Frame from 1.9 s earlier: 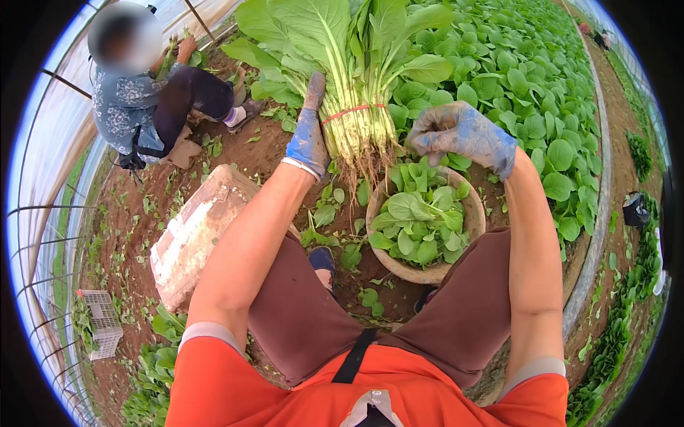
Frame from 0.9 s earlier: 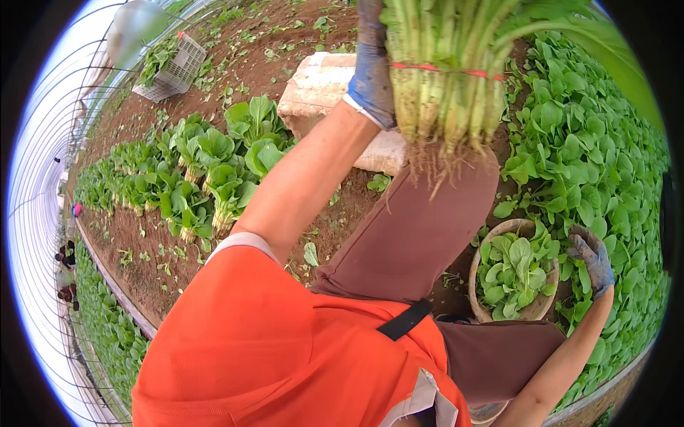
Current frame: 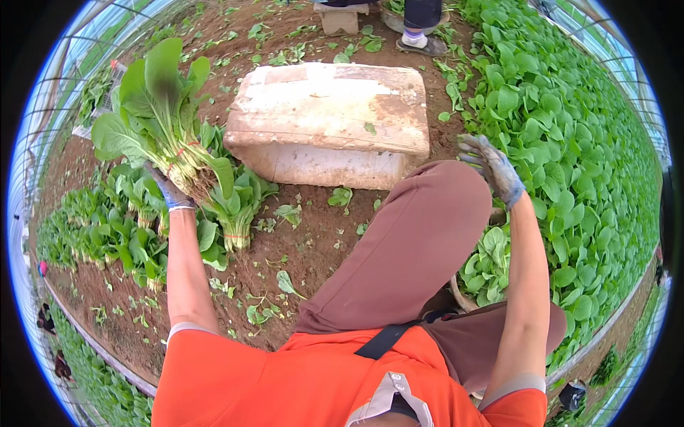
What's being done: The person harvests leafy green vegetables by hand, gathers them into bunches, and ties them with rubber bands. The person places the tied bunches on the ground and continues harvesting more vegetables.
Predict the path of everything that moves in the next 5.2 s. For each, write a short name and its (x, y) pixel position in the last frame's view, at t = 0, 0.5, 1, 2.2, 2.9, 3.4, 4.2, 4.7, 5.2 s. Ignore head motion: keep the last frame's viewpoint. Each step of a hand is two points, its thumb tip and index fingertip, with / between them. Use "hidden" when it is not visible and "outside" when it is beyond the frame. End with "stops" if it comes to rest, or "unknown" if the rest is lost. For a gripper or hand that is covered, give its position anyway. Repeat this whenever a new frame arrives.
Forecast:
bunch of leafy greens tied with a red band: (169, 128) (224, 101) (269, 97) (268, 126) (269, 129) (265, 131) (268, 135) (264, 137) (270, 134)
dirty white foam box: (328, 121) (356, 122) (409, 118) stops
left hand: (145, 165)/(163, 143) (190, 120)/(219, 107) (239, 114)/(269, 105) (266, 162)/(246, 151) (275, 167)/(255, 159) (275, 165)/(248, 162) (254, 136)/(241, 155) (260, 163)/(249, 158) (274, 178)/(248, 153)
right hand: (482, 139)/(465, 140) (453, 134)/(460, 120) (506, 158)/(508, 145) (504, 202)/(499, 198) (496, 219)/(492, 216) (491, 219)/(487, 216) stops

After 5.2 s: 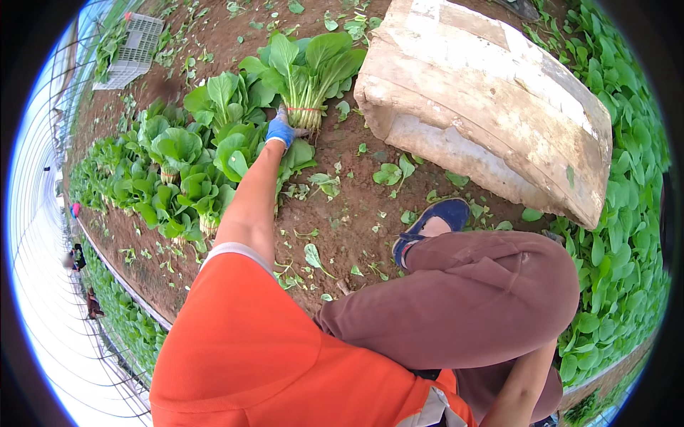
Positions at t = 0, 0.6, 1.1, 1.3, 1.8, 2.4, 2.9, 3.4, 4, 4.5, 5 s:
untied bunch of leafy greens with roots: hidden hidden hidden hidden (563, 189) (589, 247) (600, 286) (584, 280) (619, 260) (653, 259) (641, 268)
left hand: (310, 134)/(280, 103) (245, 66)/(242, 56) (568, 259)/(622, 237) (538, 220)/(597, 193) (565, 255)/(600, 219) (567, 273)/(604, 245) (593, 311)/(604, 280) (573, 310)/(580, 288) (623, 281)/(625, 258) (655, 266)/(652, 218) (636, 278)/(649, 252)
right hand: (543, 241)/(541, 235) (570, 253)/(566, 250) (568, 223)/(563, 220) (550, 211)/(549, 205) (541, 185)/(545, 177) (589, 223)/(583, 222) (629, 293)/(631, 271) (600, 288)/(601, 275) (608, 235)/(603, 217) (561, 196)/(562, 193) (566, 209)/(567, 209)

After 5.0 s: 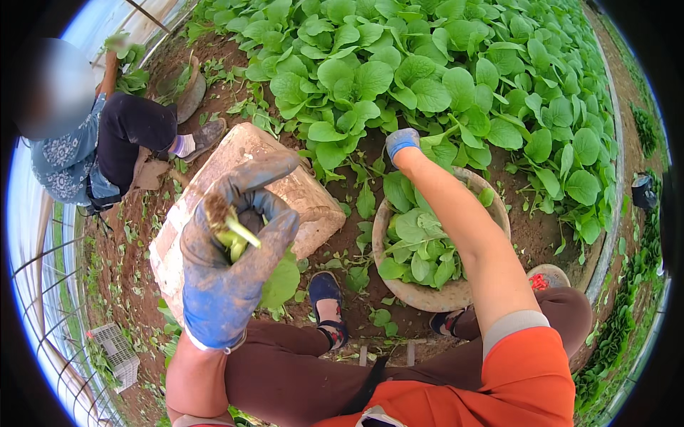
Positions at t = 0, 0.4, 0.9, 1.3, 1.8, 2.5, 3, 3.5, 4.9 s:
untied bunch of leafy greens with roots: (246, 246) (323, 219) (355, 209) (341, 213) (335, 233) (302, 253) (294, 247) (353, 244) (359, 237)
left hand: (294, 224)/(282, 169) (374, 225)/(370, 172) (364, 211)/(367, 182) (349, 213)/(351, 186) (370, 202)/(378, 184) (321, 257)/(316, 222) (312, 260)/(305, 216) (391, 252)/(411, 213) (399, 245)/(394, 233)
right hand: (393, 149)/(397, 144) (420, 120)/(410, 107) (454, 140)/(432, 141) (440, 175)/(429, 160) (380, 173)/(373, 164) (451, 129)/(453, 120) (445, 155)/(445, 148) (436, 117)/(430, 119) (433, 167)/(441, 147)

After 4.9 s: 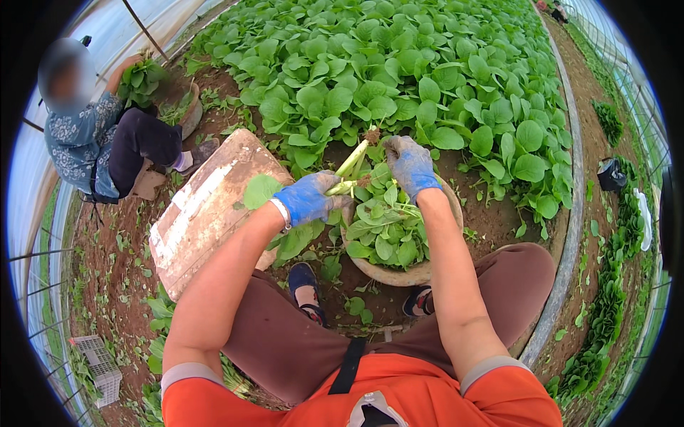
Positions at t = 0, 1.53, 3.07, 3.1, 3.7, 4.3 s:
untied bunch of leafy greens with roots: (321, 197) (295, 160) (328, 187) (328, 187) (334, 189) (326, 177)
left hand: (350, 200)/(347, 196) (272, 123)/(272, 122) (341, 195)/(354, 174) (341, 194)/(354, 174) (341, 192)/(354, 170) (335, 156)/(336, 141)
right hand: (375, 153)/(382, 140) (409, 149)/(412, 145) (378, 118)/(377, 119) (378, 120)/(378, 121) (400, 166)/(399, 155) (340, 139)/(342, 129)

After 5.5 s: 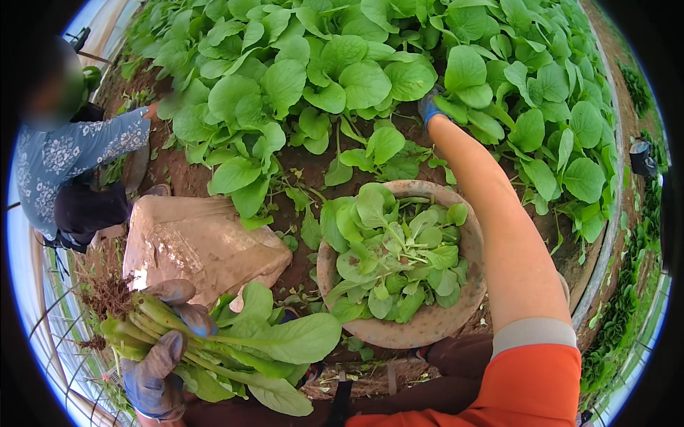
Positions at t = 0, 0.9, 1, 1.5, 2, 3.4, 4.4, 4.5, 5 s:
untied bunch of leafy greens with roots: (208, 342) (282, 357) (288, 369) (312, 350) (308, 354) (270, 323) (266, 321) (268, 321) (283, 356)
left hand: (180, 346)/(173, 285) (328, 353)/(344, 334) (347, 358)/(367, 323) (344, 364)/(351, 325) (338, 347)/(352, 316) (198, 355)/(183, 296) (161, 316)/(164, 241) (161, 323)/(166, 239) (227, 392)/(205, 329)
right hand: (428, 118)/(428, 110) (398, 262)/(381, 215) (387, 362)/(368, 299) (532, 281)/(477, 276) (426, 308)/(407, 250) (489, 150)/(489, 139) (531, 176)/(529, 171) (530, 180)/(528, 175) (526, 188)/(523, 187)

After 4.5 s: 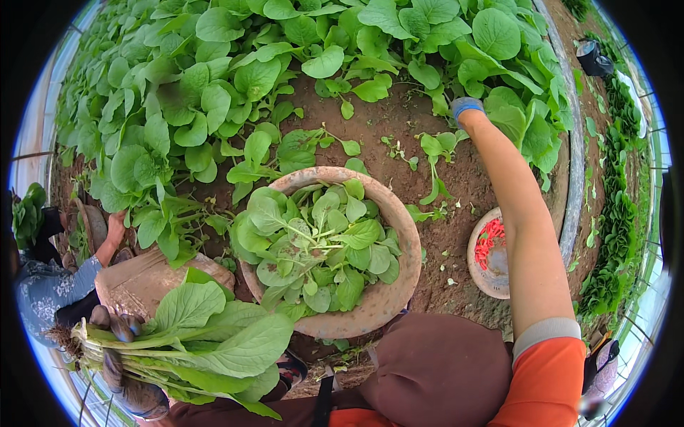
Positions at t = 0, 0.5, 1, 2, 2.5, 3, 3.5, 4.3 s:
untied bunch of leafy greens with roots: (184, 345) (180, 371) (230, 416) (212, 383) (223, 379) (219, 365) (226, 416) (188, 388)
left hand: (109, 360)/(101, 305) (145, 397)/(129, 358) (258, 422)/(240, 403) (241, 377)/(225, 344) (249, 373)/(234, 344) (239, 374)/(216, 338) (221, 423)/(191, 386) (117, 389)/(96, 348)
right hand: (460, 115)/(456, 111) (444, 127)/(443, 127) (265, 125)/(247, 89) (158, 361)/(114, 298) unknown

